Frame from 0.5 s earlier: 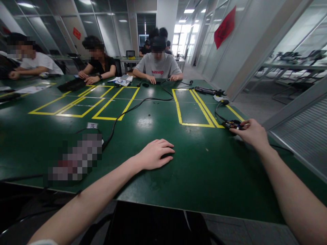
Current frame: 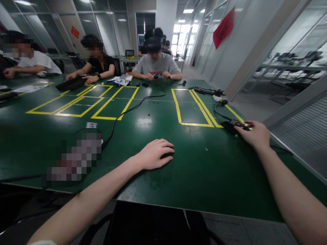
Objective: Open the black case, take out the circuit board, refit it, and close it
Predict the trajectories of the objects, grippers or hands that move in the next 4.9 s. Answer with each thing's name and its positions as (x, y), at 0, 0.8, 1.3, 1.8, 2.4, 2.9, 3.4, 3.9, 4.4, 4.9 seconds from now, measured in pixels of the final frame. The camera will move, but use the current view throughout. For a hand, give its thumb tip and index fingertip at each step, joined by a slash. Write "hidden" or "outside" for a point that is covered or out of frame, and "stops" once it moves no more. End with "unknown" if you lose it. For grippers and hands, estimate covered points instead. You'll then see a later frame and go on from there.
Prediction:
black case top half: hidden (175, 146) (175, 149) (175, 147) (175, 147) (175, 144) (172, 140) stops
left hand: (172, 158)/(175, 155) (174, 158)/(175, 147) (174, 165)/(175, 152) (174, 162)/(174, 154) (174, 163)/(174, 153) (175, 167)/(175, 148) (164, 148)/(166, 144) (163, 157)/(163, 158) (159, 157)/(159, 156) (160, 155)/(162, 155)

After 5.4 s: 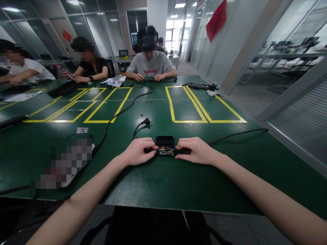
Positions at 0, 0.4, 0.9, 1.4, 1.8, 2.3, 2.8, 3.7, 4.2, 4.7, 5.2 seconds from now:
black case top half: (165, 140) (165, 140) (165, 140) (166, 138) (166, 137) (165, 139) (166, 140) (167, 145) (167, 147) (169, 147) (170, 149)
left hand: (155, 151)/(156, 153) (154, 148)/(157, 151) (155, 152)/(157, 150) (158, 153)/(160, 143) (159, 154)/(159, 130) (158, 154)/(162, 133) (159, 154)/(163, 134) (160, 154)/(160, 145) (162, 152)/(162, 147) (165, 154)/(166, 146) (167, 157)/(170, 147)
right hand: (176, 157)/(179, 154) (175, 153)/(176, 152) (173, 153)/(175, 151) (172, 142)/(168, 142) (174, 142)/(169, 136) (173, 143)/(167, 136) (174, 143)/(168, 137) (173, 149)/(169, 146) (170, 154)/(164, 147) (168, 155)/(166, 149) (167, 156)/(175, 153)

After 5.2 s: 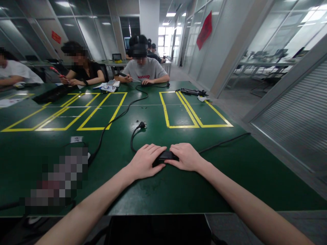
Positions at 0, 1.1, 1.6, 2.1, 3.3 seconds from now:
black case top half: (166, 154) (165, 156) (164, 153) (164, 153) (215, 124)
black case bottom half: (166, 159) (165, 160) (164, 157) (164, 157) (214, 127)
left hand: (163, 162)/(166, 152) (162, 161)/(161, 155) (163, 158)/(163, 150) (163, 158)/(167, 146) (162, 160)/(164, 160)
right hand: (164, 161)/(171, 158) (166, 163)/(165, 157) (165, 160)/(164, 152) (167, 155)/(173, 152) (213, 127)/(217, 125)

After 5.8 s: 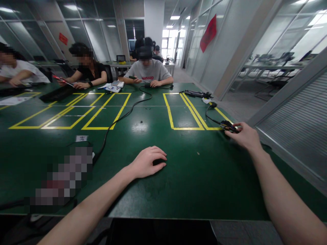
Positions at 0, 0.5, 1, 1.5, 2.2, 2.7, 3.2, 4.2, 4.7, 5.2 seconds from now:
green circuit board with attached power cords: (231, 127) (222, 127) (213, 127) (171, 145) (170, 154) (170, 156) (169, 155) (165, 154) (165, 153) (164, 151)
black case top half: (228, 124) (220, 124) (212, 125) (168, 139) (165, 146) (166, 147) (164, 144) stops
black case bottom half: (226, 128) (217, 129) (209, 129) (171, 151) (169, 159) (170, 161) (169, 160) (165, 157) (165, 157) (164, 155)
left hand: (165, 164)/(167, 163) (166, 164)/(167, 163) (166, 163)/(168, 162) (163, 156)/(166, 145) (164, 164)/(163, 152) (166, 163)/(164, 153) (162, 157)/(162, 153) (157, 152)/(158, 153) (155, 152)/(158, 154) (157, 155)/(156, 154)

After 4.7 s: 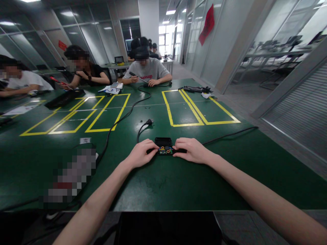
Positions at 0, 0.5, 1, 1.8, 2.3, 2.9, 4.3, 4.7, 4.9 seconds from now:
black case top half: (163, 142) (163, 142) (166, 140) (165, 146) (166, 148) (166, 151) (169, 153) stops
left hand: (157, 149)/(159, 151) (159, 152)/(157, 152) (161, 157)/(159, 134) (161, 157)/(162, 138) (162, 153)/(161, 146) (164, 155)/(166, 148) (163, 156)/(168, 148) (163, 158)/(169, 147) (163, 159)/(168, 147)
right hand: (173, 154)/(175, 153) (169, 149)/(166, 139) (174, 143)/(168, 136) (173, 149)/(169, 145) (171, 156)/(164, 147) (167, 157)/(165, 148) (169, 157)/(165, 148) (169, 158)/(164, 147) (169, 156)/(163, 149)

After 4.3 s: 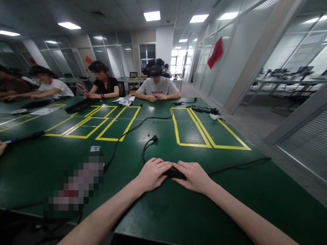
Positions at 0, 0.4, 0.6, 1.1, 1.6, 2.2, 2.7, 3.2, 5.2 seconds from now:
black case top half: (174, 172) (174, 172) (175, 170) (169, 170) (171, 170) (173, 170) (216, 132) (221, 141) (231, 141)
black case bottom half: (173, 176) (174, 176) (174, 174) (169, 174) (171, 175) (173, 175) (216, 136) (220, 144) (225, 145)
left hand: (167, 174)/(173, 167) (167, 177)/(175, 166) (167, 178)/(173, 166) (168, 177)/(171, 167) (167, 176)/(170, 167) (170, 177)/(171, 168) (169, 179)/(171, 172) stops
right hand: (174, 177)/(170, 167) (173, 178)/(169, 165) (173, 175)/(168, 167) (174, 174)/(168, 165) (171, 176)/(171, 169) (173, 177)/(171, 169) (219, 132)/(224, 137) (223, 146)/(225, 143) (230, 143)/(234, 141)

